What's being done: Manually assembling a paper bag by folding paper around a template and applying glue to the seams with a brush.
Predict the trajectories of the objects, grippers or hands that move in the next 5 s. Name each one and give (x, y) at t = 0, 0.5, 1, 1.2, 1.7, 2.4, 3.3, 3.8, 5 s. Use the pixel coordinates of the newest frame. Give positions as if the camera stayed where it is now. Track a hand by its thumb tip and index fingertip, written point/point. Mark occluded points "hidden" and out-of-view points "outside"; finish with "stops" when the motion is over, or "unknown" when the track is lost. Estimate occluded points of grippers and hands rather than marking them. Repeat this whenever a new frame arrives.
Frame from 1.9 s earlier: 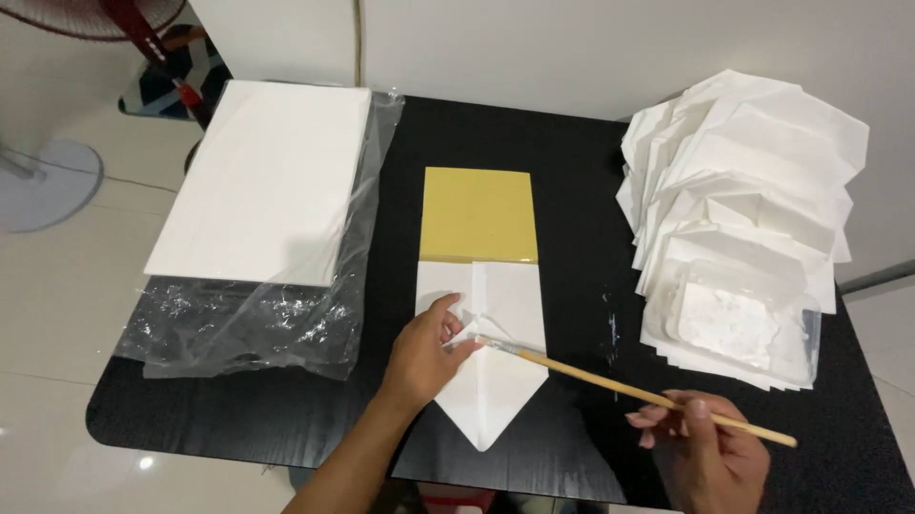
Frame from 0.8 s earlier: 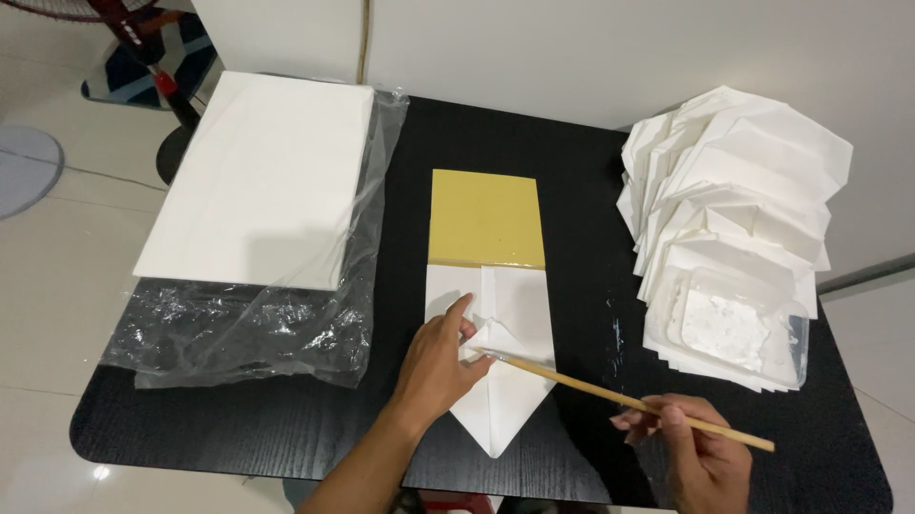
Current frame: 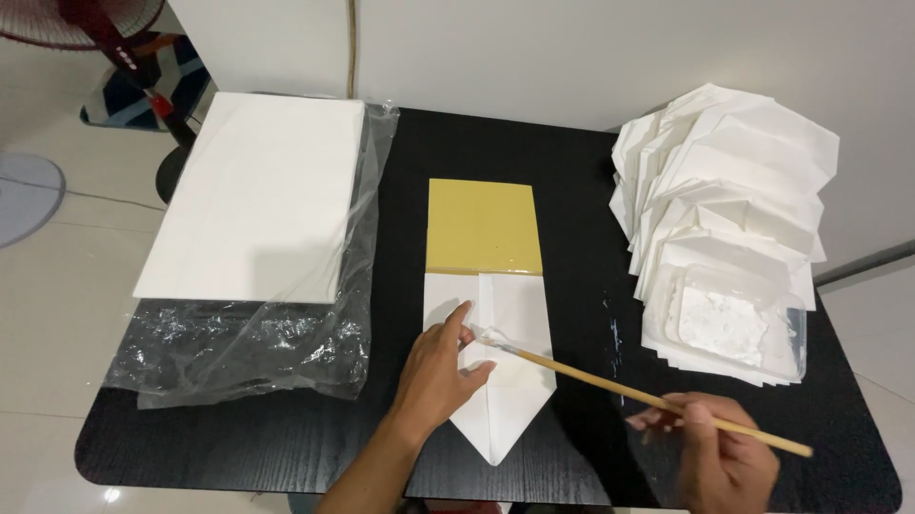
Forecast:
wooden glue brush: (643, 395) (656, 395) (653, 399) (630, 387) (629, 382) (644, 388) (651, 398) (842, 439) (765, 408)
white paper bag: (490, 363) (490, 364) (489, 363) (490, 362) (489, 363) (490, 363) (488, 362) (491, 363) (491, 383)
left hand: (492, 367)/(469, 306) (492, 368)/(473, 308) (491, 367)/(474, 308) (490, 367)/(474, 309) (489, 367)/(472, 308) (490, 368)/(473, 308) (489, 368)/(475, 308) (498, 382)/(500, 318) outside/(495, 435)
right hand: (691, 403)/(667, 401) (703, 401)/(675, 405) (701, 406)/(675, 407) (677, 398)/(652, 396) (680, 393)/(653, 396) (697, 395)/(669, 404) (700, 405)/(673, 406) (893, 467)/(869, 454) (580, 510)/(596, 467)

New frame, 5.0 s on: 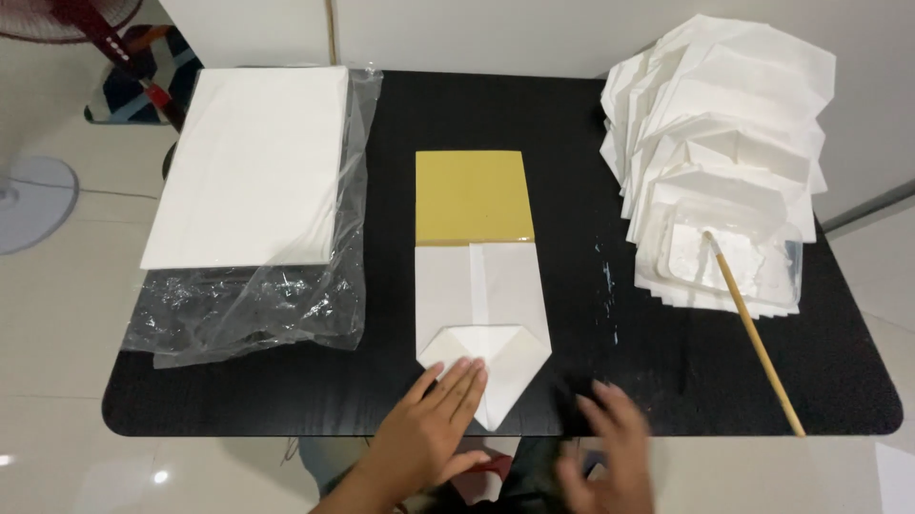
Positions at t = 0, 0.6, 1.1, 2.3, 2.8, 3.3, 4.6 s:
wooden glue brush: (752, 331) (752, 331) (752, 331) (829, 306) (893, 336) (849, 367) (662, 435)
white paper bag: (482, 328) (477, 366) (476, 348) hidden hidden (463, 355) (479, 348)
yellow folding template: (473, 198) (478, 227) stops
left hand: (492, 461)/(487, 376) (454, 463)/(472, 439) (471, 400)/(467, 362) unknown
right hand: (575, 444)/(588, 402) (516, 456)/(498, 433) (493, 409)/(501, 387) (836, 328)/(813, 331) outside/(902, 359) outside/(893, 395) (734, 418)/(719, 458)

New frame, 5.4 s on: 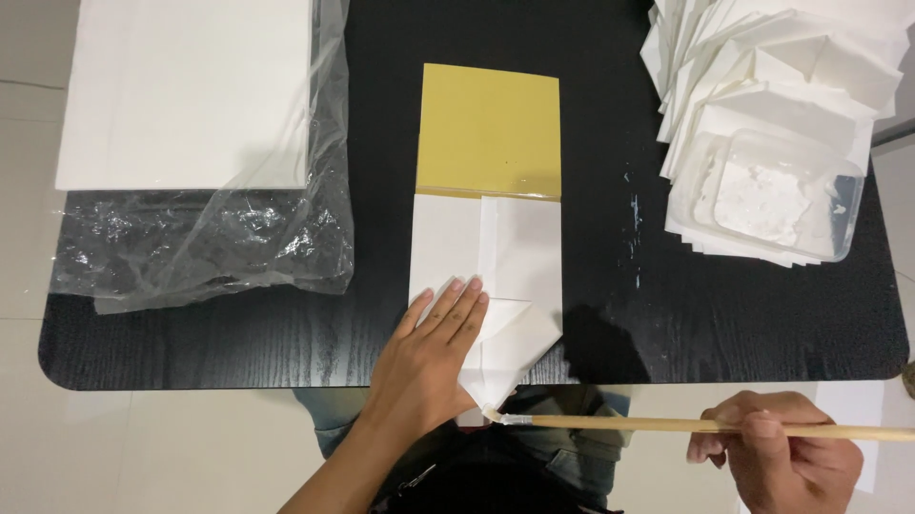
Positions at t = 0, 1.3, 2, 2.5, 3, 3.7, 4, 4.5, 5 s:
wooden glue brush: (708, 425) (682, 385) (711, 420) (671, 361) (707, 375) (874, 329) (818, 295) (796, 284) (797, 284)
white paper bag: (486, 294) (486, 294) (485, 294) (486, 294) (487, 292) (493, 283) (489, 282) (485, 271) (483, 271)
left hand: (490, 387)/(485, 296) (487, 393)/(474, 294) (489, 394)/(476, 293) (496, 397)/(501, 317) (503, 390)/(503, 318) (506, 353)/(483, 273) (492, 331)/(487, 256) (504, 377)/(501, 328) (510, 393)/(507, 332)
right hand: (752, 410)/(725, 436) (719, 379)/(692, 392) (759, 399)/(728, 425) (734, 316)/(714, 361) (765, 337)/(737, 379) outside/(902, 349) (827, 325)/(833, 307) (776, 315)/(820, 291) (887, 393)/outside

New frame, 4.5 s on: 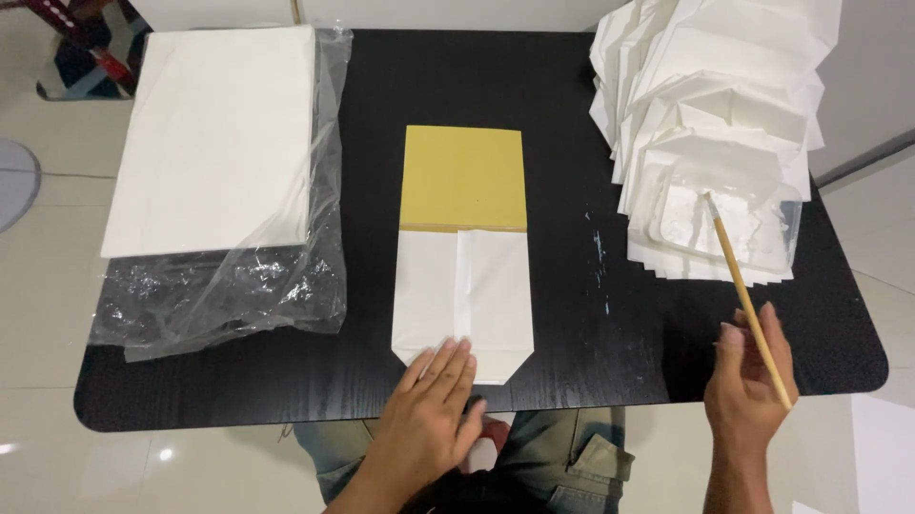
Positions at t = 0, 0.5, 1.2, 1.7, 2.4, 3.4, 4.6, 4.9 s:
white paper bag: (462, 307) (461, 308) (461, 306) (462, 308) (461, 366) (482, 402) (423, 366) (407, 346)
yellow folding template: (463, 178) (463, 178) (463, 178) (460, 181) (459, 268) (462, 290) (457, 249) (494, 198)
left hand: (485, 405)/(479, 358) (493, 422)/(485, 362) (492, 417)/(487, 364) (491, 414)/(485, 364) (463, 431)/(467, 404) (497, 367)/(453, 294) (415, 389)/(422, 419) (361, 421)/(367, 410)
right hand: (733, 331)/(770, 306) (854, 401)/(885, 391) (471, 217)/(492, 233) (474, 143)/(499, 124) (470, 275)/(487, 271) (444, 198)/(480, 218) (459, 122)/(509, 159) (507, 84)/(557, 129)

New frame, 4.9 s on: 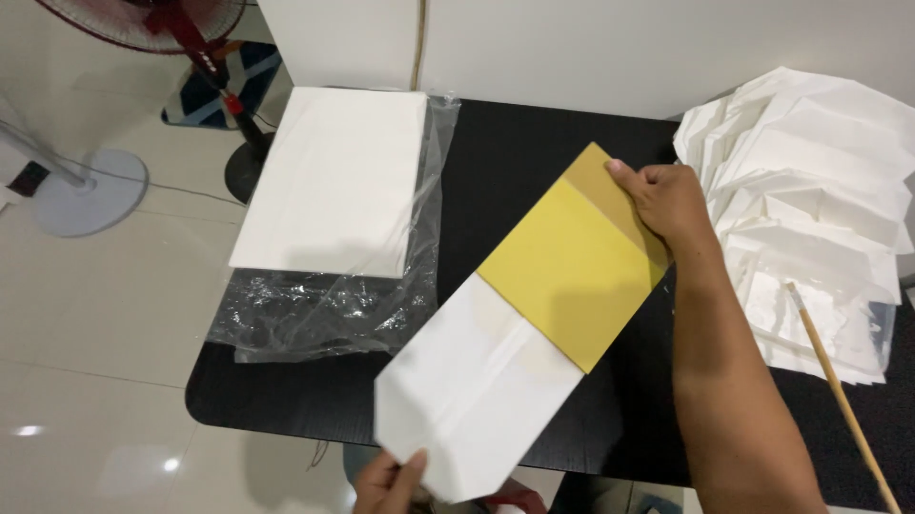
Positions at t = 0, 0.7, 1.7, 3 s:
wooden glue brush: (839, 397) (839, 397) (839, 397) outside
white paper bag: (472, 388) (550, 303) (839, 126) (762, 274)
clear plastic glue container: (808, 314) (808, 314) (808, 314) outside
left hand: (421, 456)/(426, 447) (478, 298)/(461, 291) (770, 152)/(768, 141) (723, 287)/(712, 267)
right hand: (608, 163)/(651, 207) (624, 264)/(594, 191) outside/(900, 318) outside

